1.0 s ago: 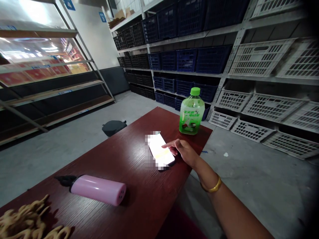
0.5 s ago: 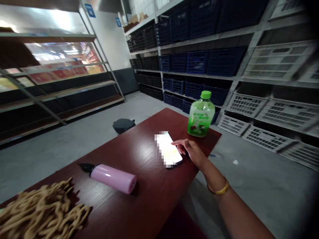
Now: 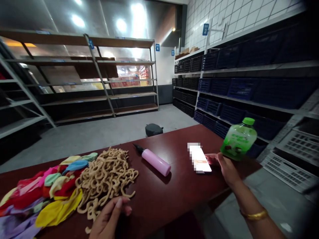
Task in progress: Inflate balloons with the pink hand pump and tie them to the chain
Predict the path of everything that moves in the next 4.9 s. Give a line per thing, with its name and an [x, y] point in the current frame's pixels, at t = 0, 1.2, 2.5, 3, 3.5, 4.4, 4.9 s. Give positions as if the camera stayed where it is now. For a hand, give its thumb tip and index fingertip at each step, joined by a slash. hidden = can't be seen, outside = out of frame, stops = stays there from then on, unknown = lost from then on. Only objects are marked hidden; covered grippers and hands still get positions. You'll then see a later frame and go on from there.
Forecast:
pink hand pump: [154, 161] [154, 161] [147, 149] [136, 140] [129, 157] [129, 160] [131, 154]
pale yellow balloon: hidden hidden hidden hidden [81, 148] [69, 149] [82, 140]
left hand: [123, 201]/[126, 199] [30, 130]/[68, 156] unknown
right hand: [219, 153]/[207, 157] [132, 104]/[127, 140] [144, 158]/[147, 145] [127, 142]/[133, 134] [122, 162]/[122, 153] [122, 167]/[124, 156] [125, 159]/[129, 148]

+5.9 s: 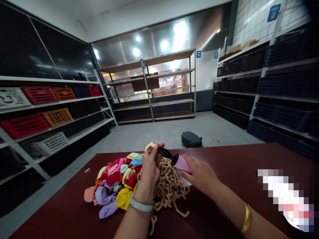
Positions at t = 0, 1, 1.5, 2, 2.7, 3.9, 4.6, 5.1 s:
pink hand pump: [183, 165] [182, 167] [183, 166] [183, 168] [184, 165] [183, 167] [181, 172] [183, 170]
pale yellow balloon: [150, 146] [146, 147] [147, 148] [136, 146] [147, 144] [145, 142] [101, 150] [138, 147]
left hand: [159, 146]/[158, 145] [157, 146]/[151, 139] [158, 147]/[150, 140] [150, 147]/[141, 139] [159, 146]/[160, 146] [159, 148]/[161, 150] [123, 145]/[127, 148] [157, 149]/[159, 153]
right hand: [181, 170]/[181, 156] [180, 172]/[180, 157] [181, 172]/[180, 157] [181, 174]/[179, 159] [182, 171]/[181, 157] [181, 174]/[178, 160] [182, 181]/[179, 168] [182, 179]/[180, 166]

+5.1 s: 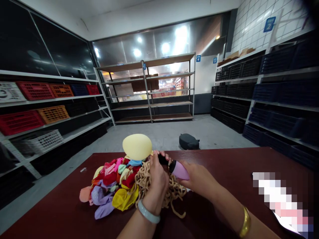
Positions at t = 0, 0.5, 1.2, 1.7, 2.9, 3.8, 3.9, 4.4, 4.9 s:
pale yellow balloon: [137, 147] [112, 146] [136, 149] [113, 145] [127, 149] [130, 151] [130, 153] [100, 150] [105, 153]
left hand: [156, 150]/[158, 154] [136, 146]/[136, 150] [158, 151]/[159, 155] [138, 146]/[139, 149] [153, 149]/[154, 153] [157, 150]/[159, 154] [160, 152]/[162, 156] [134, 146]/[135, 150] [135, 146]/[137, 151]
right hand: [180, 180]/[178, 167] [179, 184]/[176, 171] [182, 180]/[181, 169] [179, 184]/[177, 170] [179, 182]/[177, 167] [183, 183]/[181, 168] [181, 183]/[179, 168] [178, 187]/[176, 170] [184, 184]/[181, 170]

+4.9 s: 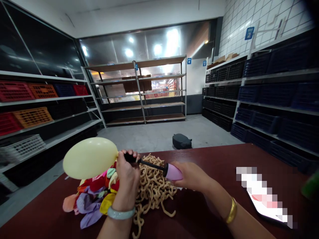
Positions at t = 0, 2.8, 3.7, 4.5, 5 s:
pale yellow balloon: [91, 158] [106, 143] [78, 152] [119, 144] [93, 151]
left hand: [124, 149]/[126, 153] [133, 148]/[134, 152] [117, 149]/[117, 153] [148, 153]/[148, 157] [126, 150]/[126, 153]
right hand: [174, 183]/[171, 170] [171, 186]/[171, 169] [168, 190]/[168, 172] [167, 187]/[167, 170] [170, 191]/[168, 174]

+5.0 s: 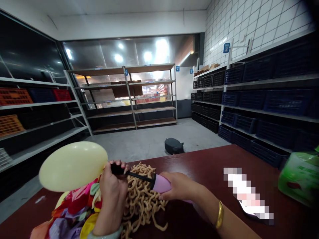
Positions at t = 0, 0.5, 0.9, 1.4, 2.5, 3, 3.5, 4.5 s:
pink hand pump: [161, 185] [167, 183] [163, 181] [160, 186] [160, 184] [165, 184] stops
pale yellow balloon: [74, 166] [90, 161] [110, 155] [70, 172] [84, 156] [71, 165] [104, 160] [88, 164]
left hand: [113, 161]/[114, 164] [123, 161]/[124, 164] [139, 163]/[141, 167] [111, 161]/[113, 165] [123, 160]/[124, 164] [114, 161]/[115, 165] [138, 165]/[140, 168] [126, 162]/[128, 165]
right hand: [161, 202]/[160, 183] [167, 198]/[166, 183] [161, 198]/[161, 180] [161, 205]/[159, 184] [158, 202]/[157, 182] [165, 201]/[164, 184] [161, 197]/[159, 179] [165, 197]/[162, 182]

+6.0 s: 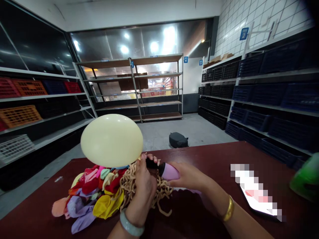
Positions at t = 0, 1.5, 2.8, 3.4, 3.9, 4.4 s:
pale yellow balloon: [112, 141] [99, 143] [89, 146] [86, 151] [110, 144] [104, 140]
left hand: [146, 154]/[147, 158] [134, 151]/[135, 155] [129, 151]/[130, 153] [122, 151]/[125, 155] [144, 155]/[146, 158] [135, 153]/[138, 155]

